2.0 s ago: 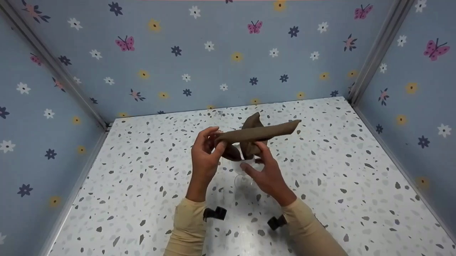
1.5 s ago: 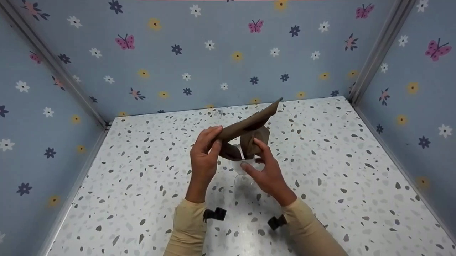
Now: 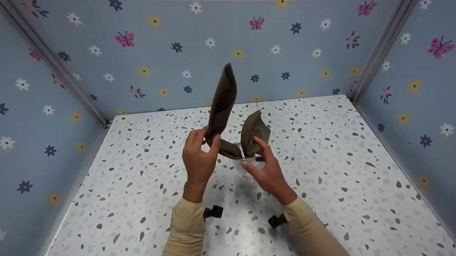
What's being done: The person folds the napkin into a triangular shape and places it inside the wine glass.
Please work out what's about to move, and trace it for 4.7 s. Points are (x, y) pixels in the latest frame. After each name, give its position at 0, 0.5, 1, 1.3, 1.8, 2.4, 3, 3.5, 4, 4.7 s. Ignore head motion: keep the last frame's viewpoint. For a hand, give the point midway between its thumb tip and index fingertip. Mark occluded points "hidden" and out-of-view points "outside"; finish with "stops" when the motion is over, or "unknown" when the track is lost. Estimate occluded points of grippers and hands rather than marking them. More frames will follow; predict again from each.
left hand: (210, 128) (205, 126) (202, 123) (200, 123) (203, 126) (207, 131) (199, 134) (200, 135) (202, 134) (211, 135)

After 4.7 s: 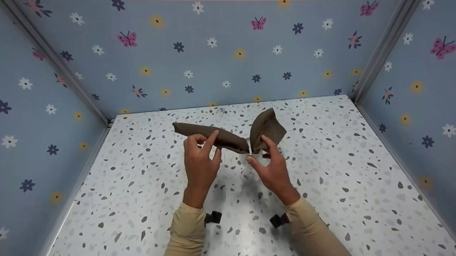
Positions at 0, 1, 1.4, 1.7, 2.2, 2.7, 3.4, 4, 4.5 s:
brown cloth napkin: (234, 142) (241, 144) stops
left hand: (212, 135) (224, 140) (227, 141) (228, 142) (228, 143) (228, 147) (228, 149) (228, 150) (223, 150)

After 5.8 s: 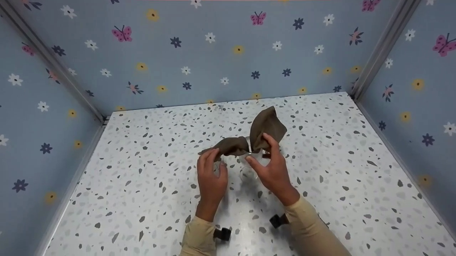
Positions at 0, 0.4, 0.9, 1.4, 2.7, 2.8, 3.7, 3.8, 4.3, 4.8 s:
left hand: (215, 152) (213, 154) (216, 155) (218, 155) (220, 155) (220, 155) (221, 156) (221, 156) (221, 155) (226, 157)
right hand: (250, 143) (250, 143) (249, 141) (247, 141) (247, 137) (247, 138) (249, 142) (249, 142) (250, 138) (252, 133)

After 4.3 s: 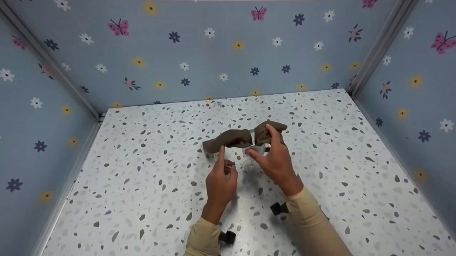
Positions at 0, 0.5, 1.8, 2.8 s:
left hand: (223, 152) (227, 154) (234, 161) (234, 165)
right hand: (252, 135) (253, 130) (264, 139) (277, 145)

